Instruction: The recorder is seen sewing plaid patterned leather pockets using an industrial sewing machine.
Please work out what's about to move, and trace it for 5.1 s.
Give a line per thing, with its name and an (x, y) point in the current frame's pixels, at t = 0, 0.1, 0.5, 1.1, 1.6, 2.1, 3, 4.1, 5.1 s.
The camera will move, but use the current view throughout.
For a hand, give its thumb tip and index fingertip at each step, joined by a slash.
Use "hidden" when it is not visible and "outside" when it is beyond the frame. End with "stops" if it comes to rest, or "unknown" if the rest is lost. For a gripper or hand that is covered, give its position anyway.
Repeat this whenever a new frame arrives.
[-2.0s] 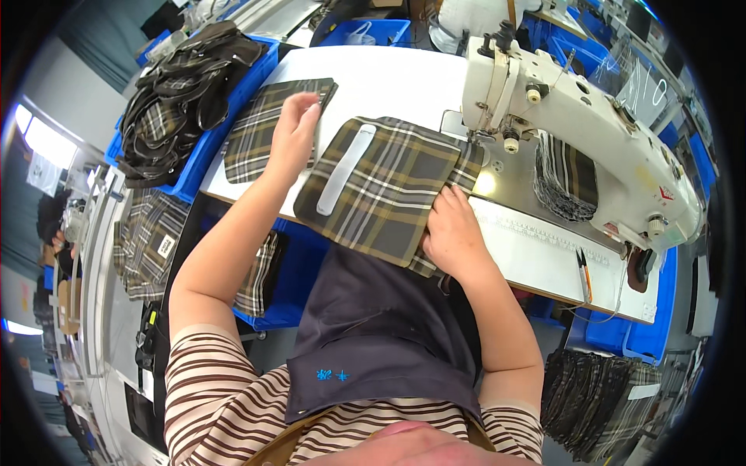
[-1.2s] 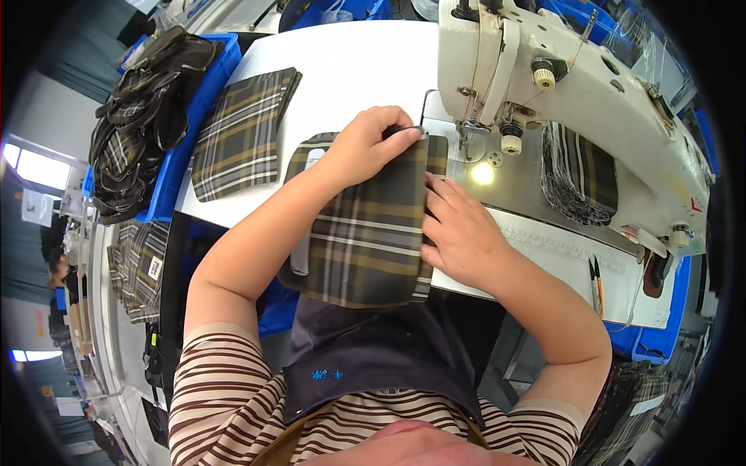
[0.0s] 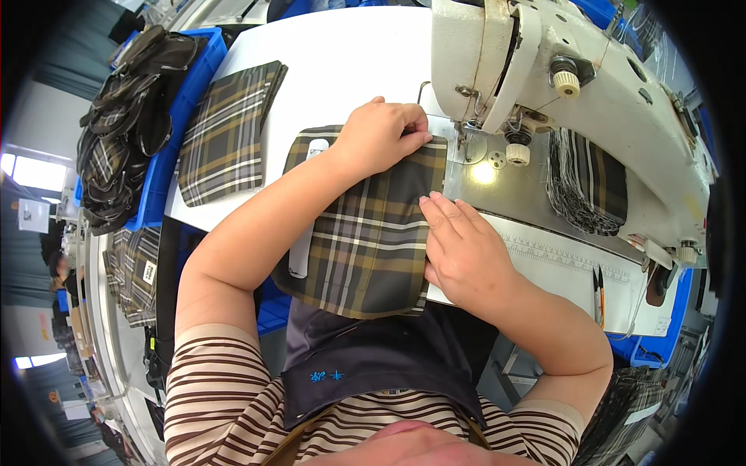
plaid panel with white strip: (361, 227) (361, 227) (365, 232) (374, 231) (373, 228) (371, 209) (372, 213) (367, 212) (376, 147)
left hand: (426, 137)/(416, 134) (427, 137)/(416, 133) (426, 153)/(436, 148) (441, 168)/(451, 151) (443, 165)/(455, 145) (399, 323)/(419, 277) (388, 303)/(406, 302) (406, 298)/(425, 283) (433, 233)/(454, 196)
right hand: (429, 262)/(431, 232) (429, 262)/(432, 231) (431, 264)/(434, 234) (446, 249)/(445, 225) (450, 254)/(449, 225) (409, 325)/(412, 308) (404, 304)/(395, 315) (426, 316)/(425, 307) (450, 255)/(448, 246)

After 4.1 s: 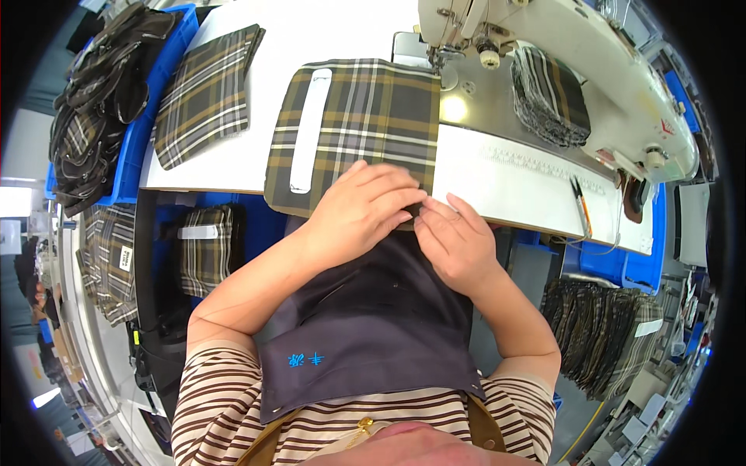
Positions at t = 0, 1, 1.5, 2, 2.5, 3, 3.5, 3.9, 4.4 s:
plaid panel with white strip: (356, 137) (358, 82) (361, 55) (360, 33) (361, 30) (361, 27) (358, 25) (348, 30) (314, 190)
left hand: (402, 219)/(421, 197) (418, 157)/(433, 121) (419, 123)/(435, 91) (420, 92)/(418, 70) unknown
right hand: (424, 235)/(422, 225) (438, 173)/(435, 164) (444, 140)/(439, 130) (440, 125)/(441, 103) (440, 125)/(442, 97) (442, 124)/(444, 97) (443, 126)/(445, 99) (440, 130)/(441, 102) (366, 180)/(347, 143)

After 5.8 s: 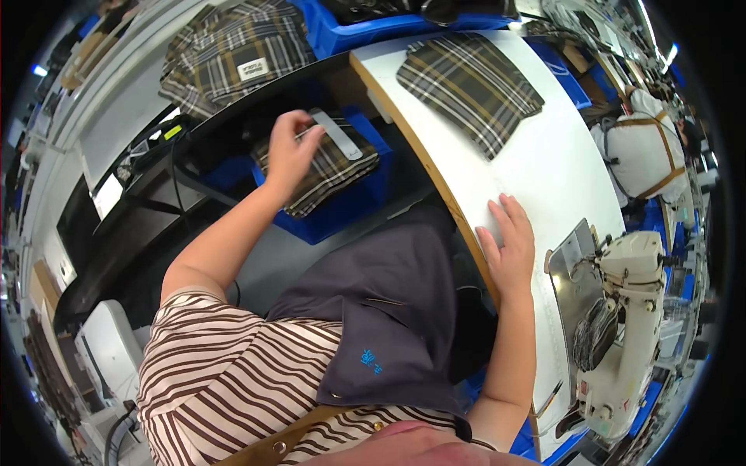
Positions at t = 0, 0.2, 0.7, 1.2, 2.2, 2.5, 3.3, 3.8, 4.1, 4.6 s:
plain plaid panel: (469, 89) (476, 89) (502, 197) (505, 243) (505, 243) (508, 241) (475, 305) (476, 317) (478, 325) (479, 327)
plaid panel with white strip: (239, 61) (239, 61) (239, 61) (239, 61) (260, 45) (465, 129) (513, 247) (524, 262) stops
left hand: (320, 129)/(306, 119) (450, 145)/(475, 125) (490, 280)/(491, 269) (335, 85)/(333, 70) (250, 13)/(268, 20) (452, 77)/(475, 90) (566, 241)/(566, 231) (565, 245)/(557, 235) stops
right hand: (481, 230)/(494, 205) (489, 228)/(501, 213) (546, 241)/(552, 229) (532, 282)/(544, 264) (533, 280)/(545, 263) (523, 279)/(542, 261) (506, 290)/(521, 281) (518, 294)/(534, 284) (520, 301)/(530, 291) (524, 303)/(531, 290)

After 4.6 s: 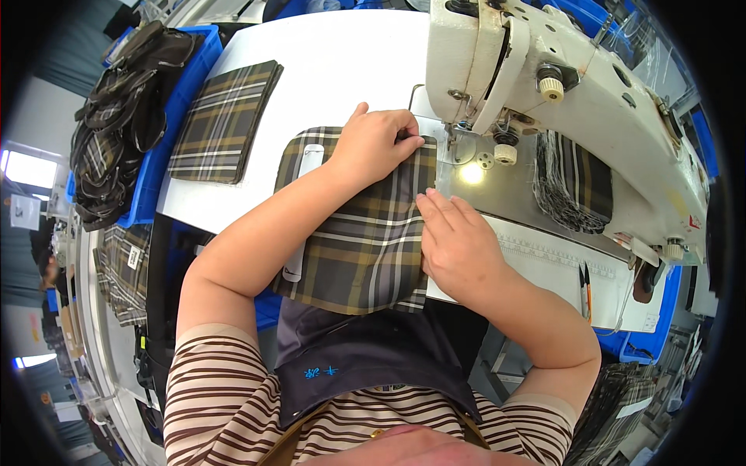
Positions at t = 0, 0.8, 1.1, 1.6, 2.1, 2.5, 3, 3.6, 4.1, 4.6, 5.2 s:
plaid panel with white strip: (353, 227) (360, 230) (360, 229) (357, 215) (358, 215) (359, 219) (358, 211) (360, 188) (366, 156) (372, 127) (379, 92)
left hand: (416, 142)/(406, 139) (428, 177)/(443, 156) (430, 176)/(444, 155) (419, 221)/(429, 187) (376, 296)/(390, 289) (378, 300)/(400, 301) (379, 297)/(396, 294) (404, 264)/(432, 233) (415, 223)/(440, 191) (426, 183)/(440, 155) (432, 140)/(438, 119)
right hand: (427, 242)/(424, 221) (432, 247)/(432, 224) (435, 244)/(433, 221) (433, 259)/(433, 238) (402, 308)/(407, 312) (394, 303)/(387, 313) (416, 304)/(416, 302) (419, 300)/(416, 288) (434, 262)/(428, 249) (445, 226)/(442, 216) (449, 197)/(452, 172)

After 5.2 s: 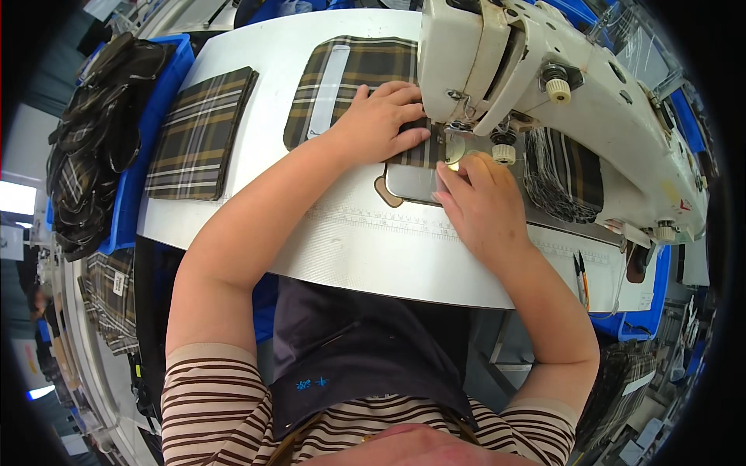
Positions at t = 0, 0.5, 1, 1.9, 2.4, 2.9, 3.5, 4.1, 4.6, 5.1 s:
plaid panel with white strip: (364, 91) (364, 72) (364, 73) (327, 113) (290, 271) (196, 303) (182, 322) stops
plain plaid panel: (200, 136) (200, 136) (200, 136) (200, 136) (200, 136) (200, 136) (200, 136) (204, 135) (155, 82) (311, 184)
left hand: (421, 138)/(425, 115) (419, 112)/(426, 94) (420, 114)/(428, 93) (364, 151)/(379, 139) (309, 307)/(318, 287) (192, 305)/(201, 301) (180, 237)/(160, 225) (221, 148)/(220, 144) (143, 77)/(159, 73) (378, 238)/(374, 227)
right hand: (443, 197)/(445, 171) (443, 196)/(447, 165) (445, 197)/(449, 166) (436, 196)/(436, 163) (333, 257)/(314, 212) (285, 261)/(258, 228) (288, 261)/(268, 230) (250, 232)/(237, 192) (240, 228)/(224, 180) (315, 330)/(304, 308)

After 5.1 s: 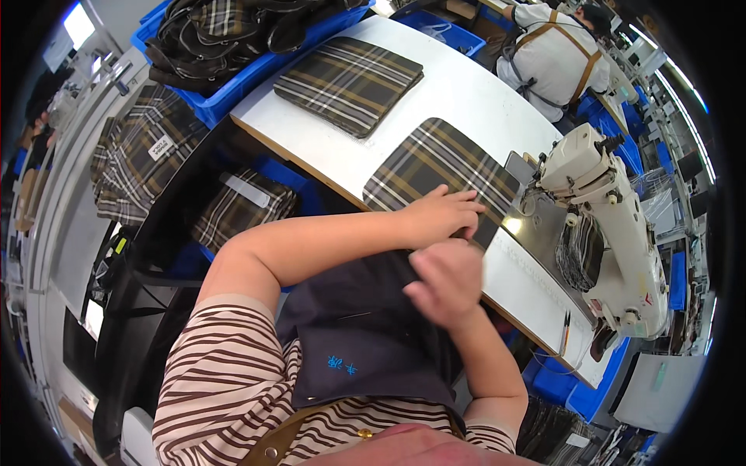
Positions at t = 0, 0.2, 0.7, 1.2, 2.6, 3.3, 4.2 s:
plain plaid panel: (441, 177) (457, 212) (450, 204) (450, 205) (506, 204) hidden hidden
plaid panel with white strip: (146, 149) (146, 149) (146, 150) (152, 143) (453, 219) (459, 219) (464, 218)
left hand: (460, 240)/(461, 232) (447, 218)/(451, 203) (174, 155)/(166, 145) (143, 130)/(142, 130) (497, 167)/(486, 167) (496, 183)/(491, 178) (496, 186)/(503, 189)
right hand: (406, 281)/(418, 256) (475, 237)/(488, 216) (478, 233)/(490, 215) (478, 235)/(490, 217) (470, 260)/(479, 242) (468, 266)/(481, 243) (472, 269)/(485, 245)

